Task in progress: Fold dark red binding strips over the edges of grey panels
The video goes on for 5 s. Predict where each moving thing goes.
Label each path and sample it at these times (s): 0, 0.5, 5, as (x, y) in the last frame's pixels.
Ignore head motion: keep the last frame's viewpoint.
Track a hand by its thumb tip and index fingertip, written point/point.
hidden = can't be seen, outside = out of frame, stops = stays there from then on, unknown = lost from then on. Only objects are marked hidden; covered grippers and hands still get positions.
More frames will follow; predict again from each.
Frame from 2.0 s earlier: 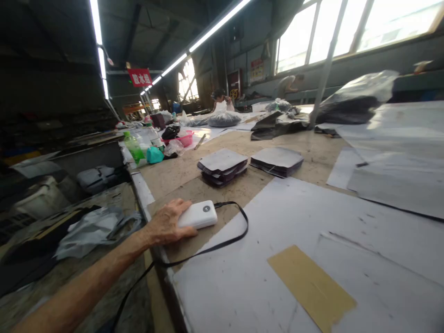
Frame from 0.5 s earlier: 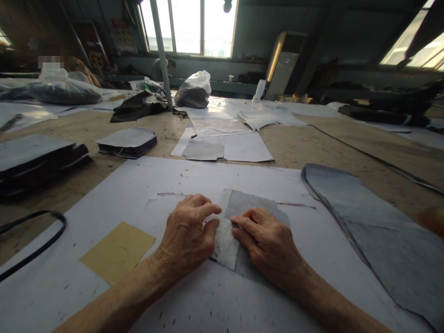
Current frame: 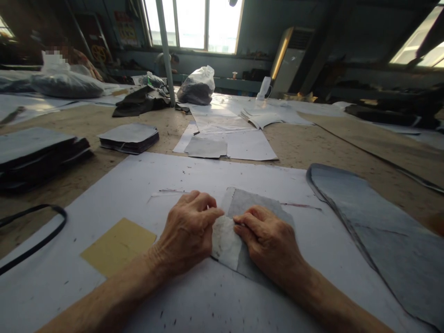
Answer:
grey notched panel: (251, 231) (261, 277) (121, 186)
left hand: (209, 218)/(224, 216) (210, 232)/(213, 217) (285, 307)/(286, 299)
right hand: (240, 223)/(236, 225) (241, 235)/(245, 242) (301, 277)/(291, 259)

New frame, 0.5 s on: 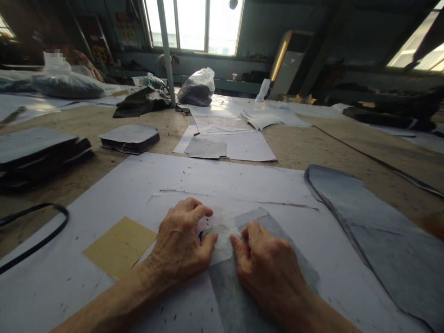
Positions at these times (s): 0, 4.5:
grey notched panel: (258, 273) (123, 185)
left hand: (210, 231)/(212, 216) (281, 302)/(282, 295)
right hand: (239, 234)/(243, 241) (296, 274)/(288, 256)

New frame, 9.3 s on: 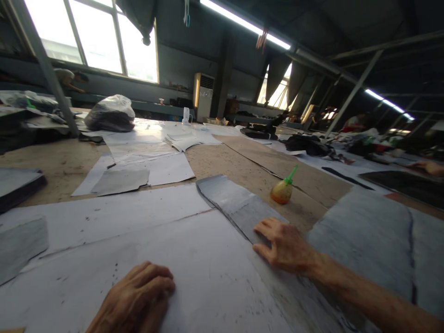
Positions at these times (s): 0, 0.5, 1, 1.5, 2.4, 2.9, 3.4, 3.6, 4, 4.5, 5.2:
grey panel with dark red edge: (239, 205) (243, 205) (244, 203) (260, 224) (324, 212) (224, 317) outside outside outside (197, 332) outside
left hand: (165, 298)/(174, 290) (190, 296)/(206, 278) (247, 238)/(246, 233) (248, 240)/(249, 228) (247, 231)/(242, 219) (202, 277)/(201, 263) (170, 307)/(184, 284) (171, 304)/(185, 287) (171, 311)/(184, 280) (179, 314)/(188, 281) (171, 312)/(193, 299)
right hand: (259, 243)/(259, 239) (265, 235)/(258, 236) (269, 230)/(268, 239) (275, 227)/(271, 234) (342, 205)/(334, 209) unknown

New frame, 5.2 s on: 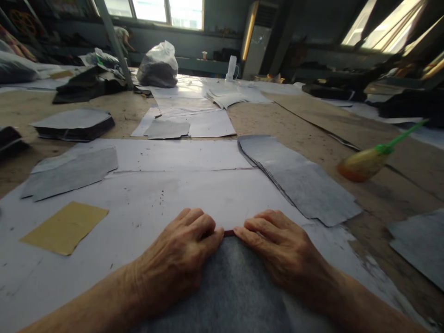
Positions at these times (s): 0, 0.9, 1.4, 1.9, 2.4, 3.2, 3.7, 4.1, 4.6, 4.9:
grey panel with dark red edge: (232, 287) (236, 283) (244, 276) (244, 277) (243, 275) (246, 280) (230, 281) (213, 278) (202, 282) (191, 278)
left hand: (207, 239)/(228, 238) (212, 241)/(227, 232) (225, 237)/(246, 238) (225, 247)/(255, 234) (224, 252)/(256, 232) (226, 244)/(252, 218) (200, 236)/(222, 233) (201, 242)/(221, 234) (186, 245)/(208, 234) (179, 245)/(199, 239)
right hand: (250, 239)/(235, 232) (253, 243)/(235, 238) (289, 248)/(267, 239) (285, 254)/(260, 239) (286, 255)/(261, 240) (275, 248)/(252, 233) (278, 234)/(259, 223) (237, 252)/(225, 249) (230, 251)/(209, 233) (213, 247)/(200, 242)

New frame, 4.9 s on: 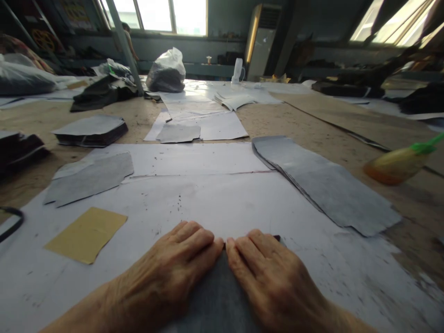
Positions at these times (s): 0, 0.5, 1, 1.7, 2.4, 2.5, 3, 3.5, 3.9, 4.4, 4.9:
grey panel with dark red edge: (222, 296) (217, 295) (210, 295) (211, 293) (211, 293) (212, 293) (207, 289) (208, 292) (207, 303) (181, 289) (199, 281)
left hand: (205, 257)/(225, 251) (188, 259)/(215, 248) (166, 256)/(197, 246) (159, 286)/(191, 265) (174, 304)/(190, 283) (175, 304)/(191, 282) (176, 306)/(191, 280) (173, 303)/(191, 275) (164, 303)/(186, 272) (163, 283)/(165, 289) (157, 261)/(167, 270)
right hand: (243, 260)/(225, 253) (239, 262)/(220, 251) (221, 259)/(208, 264) (220, 260)/(198, 248) (222, 258)/(185, 250) (219, 255)/(185, 246) (218, 260)/(184, 250) (215, 261)/(181, 255) (215, 248)/(212, 254) unknown

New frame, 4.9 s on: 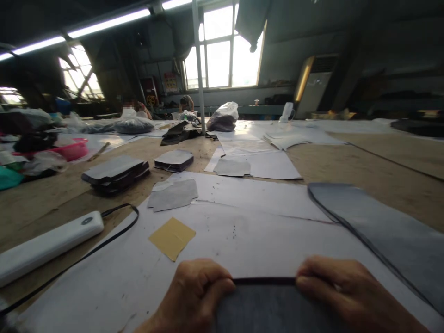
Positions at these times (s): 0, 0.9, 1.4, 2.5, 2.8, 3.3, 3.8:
grey panel with dark red edge: (267, 309) (248, 331) (174, 270) (222, 254) (276, 232) (276, 229) (272, 228)
left hand: (228, 278)/(231, 290) (204, 256)/(203, 266) (154, 221)/(161, 214) (230, 217)/(231, 218) (280, 203)/(277, 195) (282, 243)/(286, 221) (319, 255)/(315, 238)
right hand: (296, 274)/(302, 293) (294, 251)/(305, 279) unknown

